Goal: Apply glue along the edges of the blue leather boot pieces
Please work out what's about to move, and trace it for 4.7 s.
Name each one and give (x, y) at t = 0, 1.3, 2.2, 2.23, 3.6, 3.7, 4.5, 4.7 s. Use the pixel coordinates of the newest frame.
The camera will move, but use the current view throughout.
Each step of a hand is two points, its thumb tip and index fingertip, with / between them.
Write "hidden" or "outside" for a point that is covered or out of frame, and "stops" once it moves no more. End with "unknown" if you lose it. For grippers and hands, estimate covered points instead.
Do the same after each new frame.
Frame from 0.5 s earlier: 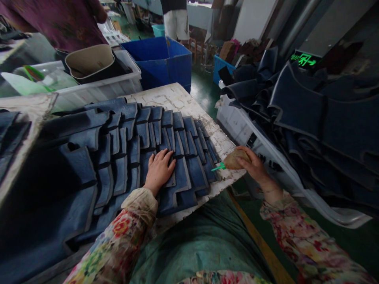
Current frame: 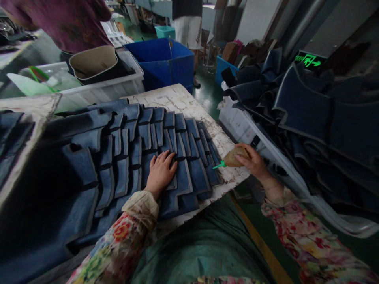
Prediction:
glue squeeze bottle with green nozzle: (233, 158) (219, 132) (215, 125) (214, 125) (223, 150) (224, 152) (216, 133) (214, 130)
right hand: (235, 156)/(235, 147) (219, 132)/(221, 124) (214, 125)/(217, 118) (214, 124)/(216, 117) (225, 147)/(225, 141) (225, 147)/(224, 141) (217, 133)/(218, 124) (215, 131)/(217, 122)

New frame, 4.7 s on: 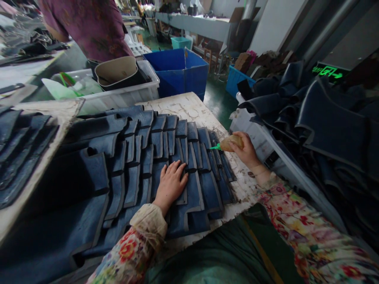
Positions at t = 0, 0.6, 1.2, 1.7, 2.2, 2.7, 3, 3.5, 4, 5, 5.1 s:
glue squeeze bottle with green nozzle: (229, 144) (225, 132) (221, 123) (224, 130) (222, 131) (218, 122) (222, 133) (225, 142) (230, 151) (244, 187) (245, 191)
right hand: (231, 144)/(233, 135) (225, 132)/(228, 124) (220, 120)/(223, 115) (224, 124)/(226, 121) (223, 127)/(225, 122) (219, 118)/(223, 114) (221, 127)/(224, 124) (225, 136)/(227, 133) (231, 146)/(232, 142) (249, 185)/(247, 175) (250, 189)/(246, 178)

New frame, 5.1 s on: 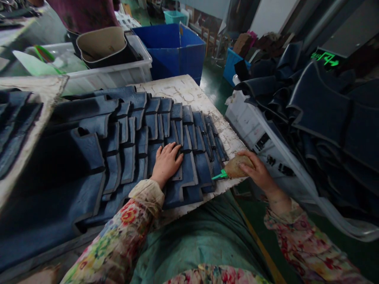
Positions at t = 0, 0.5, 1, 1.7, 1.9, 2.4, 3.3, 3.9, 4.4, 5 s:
glue squeeze bottle with green nozzle: (236, 167) (233, 158) (229, 151) (225, 144) (222, 139) (217, 126) (213, 119) (211, 121) (215, 130) (220, 138)
right hand: (240, 164)/(238, 156) (237, 157)/(236, 148) (233, 150)/(233, 142) (228, 143)/(230, 135) (225, 139)/(227, 131) (218, 125)/(220, 118) (212, 115)/(215, 110) (210, 115)/(213, 111) (216, 125)/(217, 120) (221, 131)/(222, 129)

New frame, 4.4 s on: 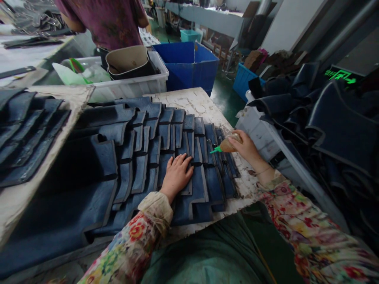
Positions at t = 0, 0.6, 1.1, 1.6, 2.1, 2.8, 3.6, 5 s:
glue squeeze bottle with green nozzle: (229, 144) (234, 154) (234, 158) (240, 172) (246, 186) (244, 169) (227, 149) (222, 130)
right hand: (229, 140)/(231, 135) (235, 147)/(235, 144) (236, 152)/(236, 147) (241, 167)/(238, 161) (247, 181)/(244, 172) (246, 167)/(246, 157) (226, 151)/(229, 140) (223, 132)/(228, 123)

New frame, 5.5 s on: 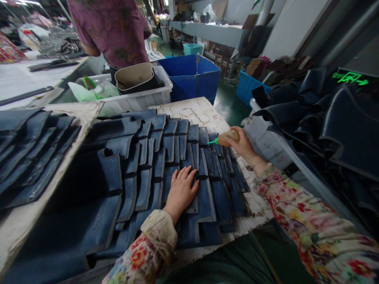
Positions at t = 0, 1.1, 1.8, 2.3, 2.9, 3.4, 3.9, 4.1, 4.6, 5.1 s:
glue squeeze bottle with green nozzle: (226, 138) (221, 122) (224, 130) (221, 122) (221, 123) (219, 122) (220, 124) (220, 126) (224, 134) (224, 141)
right hand: (226, 139)/(230, 129) (220, 118)/(223, 115) (221, 123)/(223, 122) (221, 118)/(224, 115) (220, 119)/(223, 116) (218, 117)/(221, 115) (220, 120)/(222, 117) (220, 122)/(222, 120) (222, 128)/(223, 125) (223, 137)/(223, 131)

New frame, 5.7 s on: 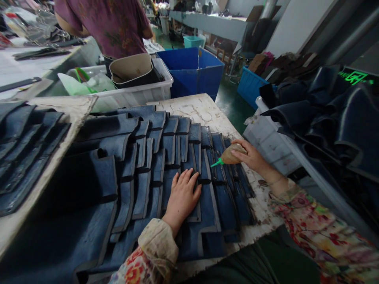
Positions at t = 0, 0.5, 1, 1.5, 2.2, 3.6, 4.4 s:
glue squeeze bottle with green nozzle: (232, 155) (235, 163) (229, 159) (225, 148) (225, 145) (226, 158) (227, 165)
right hand: (232, 153)/(231, 145) (235, 160)/(233, 151) (229, 159)/(228, 149) (226, 148)/(226, 138) (226, 145)/(227, 135) (224, 153)/(223, 148) (226, 161)/(224, 155)

